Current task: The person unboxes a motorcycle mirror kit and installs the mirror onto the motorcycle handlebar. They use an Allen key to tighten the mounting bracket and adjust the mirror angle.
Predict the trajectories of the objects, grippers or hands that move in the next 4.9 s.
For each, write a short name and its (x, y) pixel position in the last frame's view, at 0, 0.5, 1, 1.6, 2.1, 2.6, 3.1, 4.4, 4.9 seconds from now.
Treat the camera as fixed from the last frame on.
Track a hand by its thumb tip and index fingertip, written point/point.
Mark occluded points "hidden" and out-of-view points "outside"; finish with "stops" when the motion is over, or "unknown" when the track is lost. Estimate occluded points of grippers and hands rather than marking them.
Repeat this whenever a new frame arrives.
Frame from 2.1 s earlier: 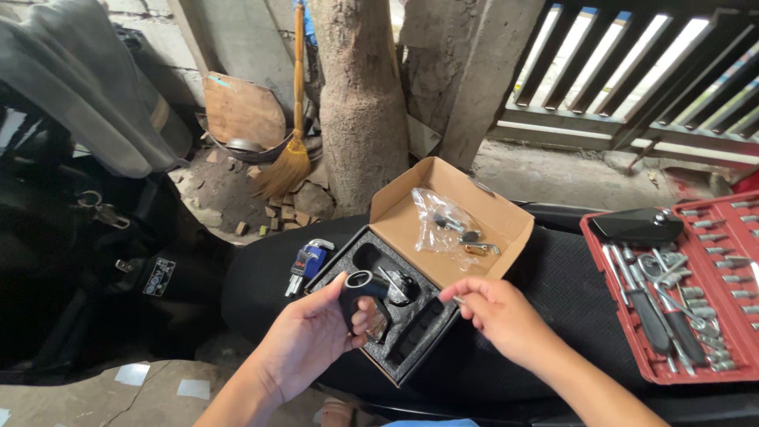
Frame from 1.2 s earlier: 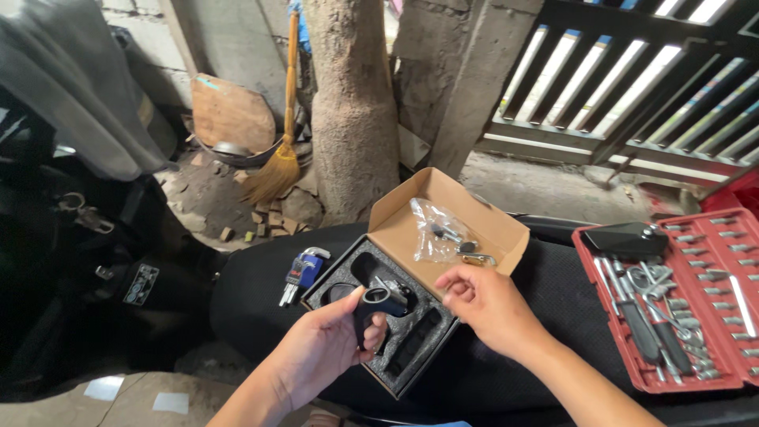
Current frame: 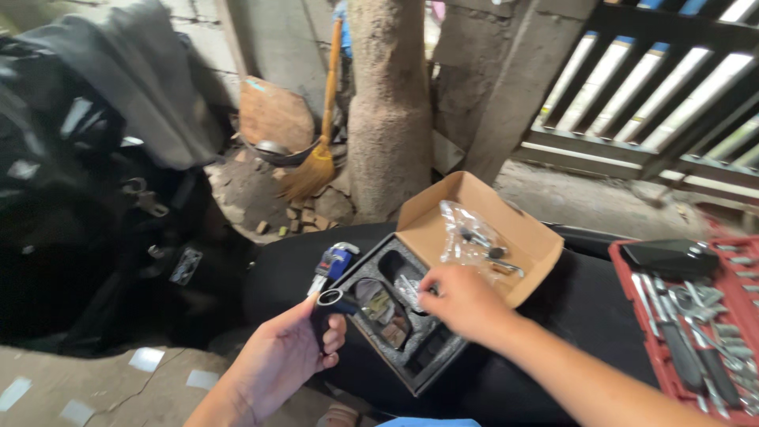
black angled mirror stem: (326, 310) (340, 317) (350, 322) (354, 311) (372, 270) (412, 233) (354, 245) (390, 277) (488, 238)
silver socket-head bolt: hidden hidden hidden hidden (420, 231) (464, 235) (482, 264) hidden (545, 199)
left hand: (317, 293)/(333, 323) (327, 300)/(344, 335) (338, 303)/(353, 338) (342, 293)/(355, 328) (360, 250)/(377, 286) (394, 208)/(414, 254) (336, 227)/(352, 267) (378, 263)/(395, 294) (463, 210)/(491, 243)
right hand: (425, 298)/(430, 292) (417, 325)/(402, 319) (417, 293)/(414, 290) (416, 300)/(415, 289) (432, 249)/(438, 234) (450, 246)/(463, 226) (478, 264)/(486, 254) (444, 275)/(443, 268) (568, 207)/(545, 183)

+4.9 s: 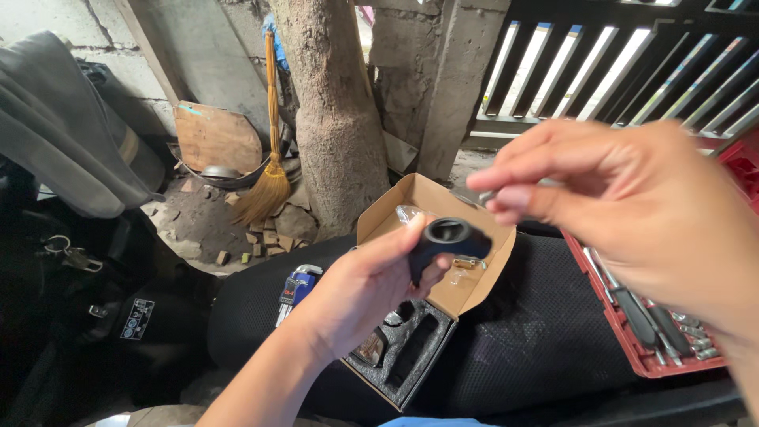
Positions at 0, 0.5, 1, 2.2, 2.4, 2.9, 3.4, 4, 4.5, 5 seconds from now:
black angled mirror stem: (441, 242) (452, 245) (463, 237) (469, 201) (476, 203) (474, 206) (480, 202) (469, 222) (398, 300) (385, 336)
silver socket-head bolt: (486, 197) (470, 230) (477, 223) hidden hidden hidden hidden hidden hidden hidden
left hand: (412, 218)/(445, 246) (440, 216)/(466, 263) (442, 209)/(476, 235) (474, 197)/(459, 217) (483, 198)/(463, 221) (478, 199)/(471, 228) (483, 202)/(464, 221) (467, 222)/(454, 240) (399, 301)/(393, 304) (372, 333)/(373, 348)
right hand: (509, 202)/(484, 181) (483, 223)/(478, 168) (507, 207)/(496, 178) (505, 195)/(514, 184) (503, 190)/(515, 184) (501, 191)/(517, 187) (508, 194)/(514, 185) (490, 217)/(497, 215) (427, 296)/(435, 291) (402, 308)/(409, 315)

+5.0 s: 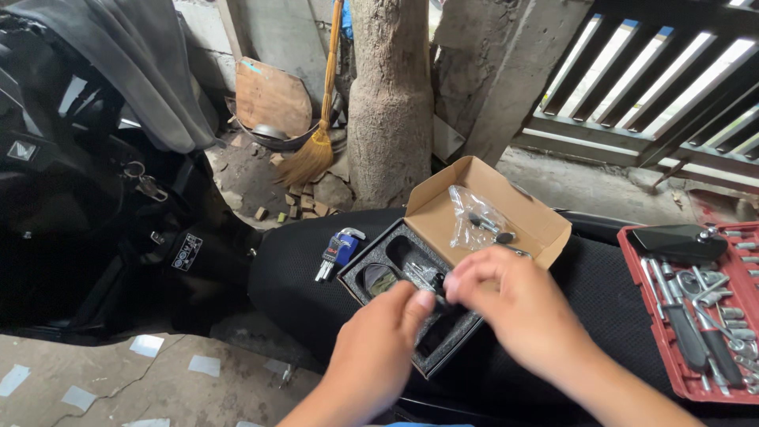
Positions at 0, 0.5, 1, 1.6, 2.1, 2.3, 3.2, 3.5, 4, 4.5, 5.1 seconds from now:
black angled mirror stem: (433, 302) (383, 262) (411, 228) (488, 214) (468, 233) (450, 236) (467, 248) (479, 256) (476, 243) (461, 233) (470, 245)
silver socket-head bolt: hidden (391, 251) (420, 215) hidden hidden hidden hidden hidden hidden hidden hidden
silver Allen key: hidden hidden hidden (551, 198) (524, 220) (515, 221) (554, 206) (564, 234) (557, 214) (531, 215) (539, 230)
left hand: (421, 297)/(418, 313) (359, 253)/(394, 277) (380, 208)/(419, 248) (458, 195)/(489, 229) (442, 216)/(467, 239) (430, 219)/(447, 248) (444, 219)/(453, 284) (455, 228)/(463, 288) (450, 208)/(457, 277) (451, 228)/(446, 268) (460, 223)/(474, 265)
right hand: (455, 278)/(458, 287) (429, 277)/(423, 268) (467, 234)/(475, 243) (610, 196)/(601, 185) (570, 211)/(561, 203) (569, 206)/(561, 211) (648, 197)/(614, 190) (620, 162)/(604, 157) (633, 184)/(616, 173) (605, 183)/(549, 200) (588, 185)/(548, 195)

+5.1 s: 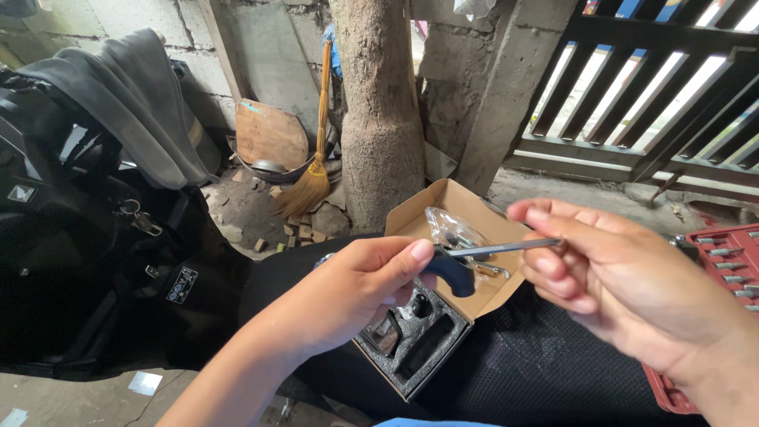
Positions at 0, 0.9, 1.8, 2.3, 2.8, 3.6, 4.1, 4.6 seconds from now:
black angled mirror stem: (440, 264) (428, 256) (432, 268) (433, 268) (406, 263) (394, 267) (397, 264) (406, 260)
silver Allen key: (508, 248) (490, 241) (509, 261) (506, 247) (469, 238) (458, 261) (458, 243) (485, 240)
left hand: (427, 244)/(446, 284) (439, 269)/(439, 266) (436, 278)/(447, 274) (424, 272)/(449, 274) (403, 272)/(421, 277) (393, 276)/(401, 274) (392, 270)/(410, 271) (409, 272)/(406, 268)
right hand: (546, 204)/(515, 215) (537, 226)/(509, 236) (546, 207)/(514, 248) (551, 238)/(534, 238) (524, 222)/(482, 231) (491, 242)/(476, 244) (521, 244)/(478, 231) (510, 226)/(480, 228)

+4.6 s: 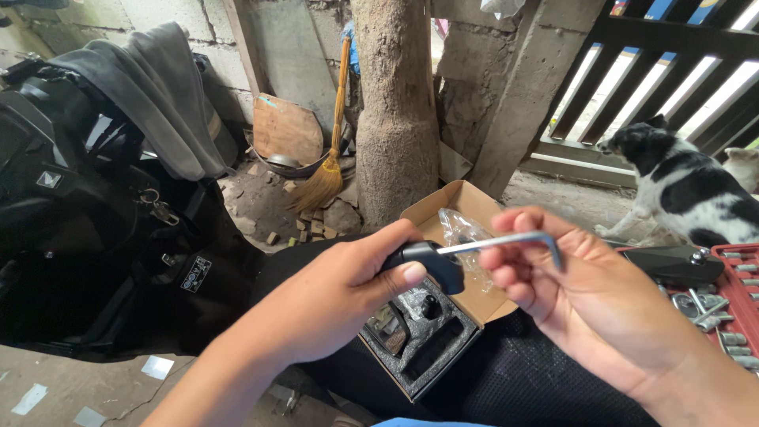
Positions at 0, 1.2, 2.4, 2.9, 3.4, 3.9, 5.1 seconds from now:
black angled mirror stem: (420, 257) (441, 274) (452, 233) (470, 228) (473, 216) (454, 236) (474, 219)
silver Allen key: (500, 241) (497, 213) (534, 177) (566, 178) (573, 180) (580, 186) (609, 183)
left hand: (423, 270)/(419, 266) (434, 277)/(456, 291) (452, 245)/(466, 249) (478, 245)/(480, 255) (484, 230)/(483, 237) (436, 209)/(481, 240) (495, 236)/(492, 226)
right hand: (526, 228)/(496, 229) (486, 239)/(466, 229) (505, 206)/(495, 191) (537, 199)/(534, 195) (553, 198)/(541, 171) (552, 201)/(539, 199) (552, 205)/(547, 202)

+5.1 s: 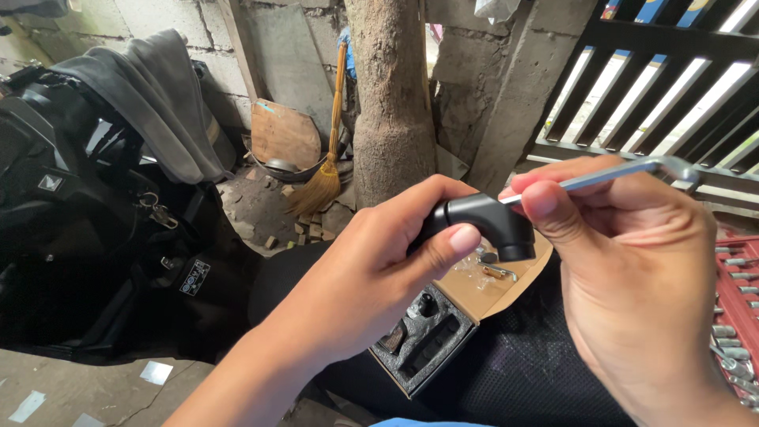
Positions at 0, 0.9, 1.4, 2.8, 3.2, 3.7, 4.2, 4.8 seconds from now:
black angled mirror stem: (465, 216) (465, 225) (448, 212) (484, 233) (442, 236) (420, 235) (421, 203) (374, 194)
silver Allen key: (593, 179) (571, 195) (538, 199) (557, 171) (500, 178) (473, 194) (508, 156) (542, 156)
left hand: (485, 232)/(483, 223) (457, 221)/(464, 240) (454, 220)/(446, 229) (464, 235)/(470, 274) (460, 229)/(462, 267) (459, 249)/(468, 244) (416, 200)/(433, 208) (371, 156)/(420, 185)
right hand: (539, 201)/(535, 198) (674, 127)/(615, 141) (613, 179)/(592, 132) (612, 145)/(563, 195) (575, 141)/(523, 190) (519, 177)/(493, 205) (569, 118)/(522, 148) (574, 80)/(548, 107)

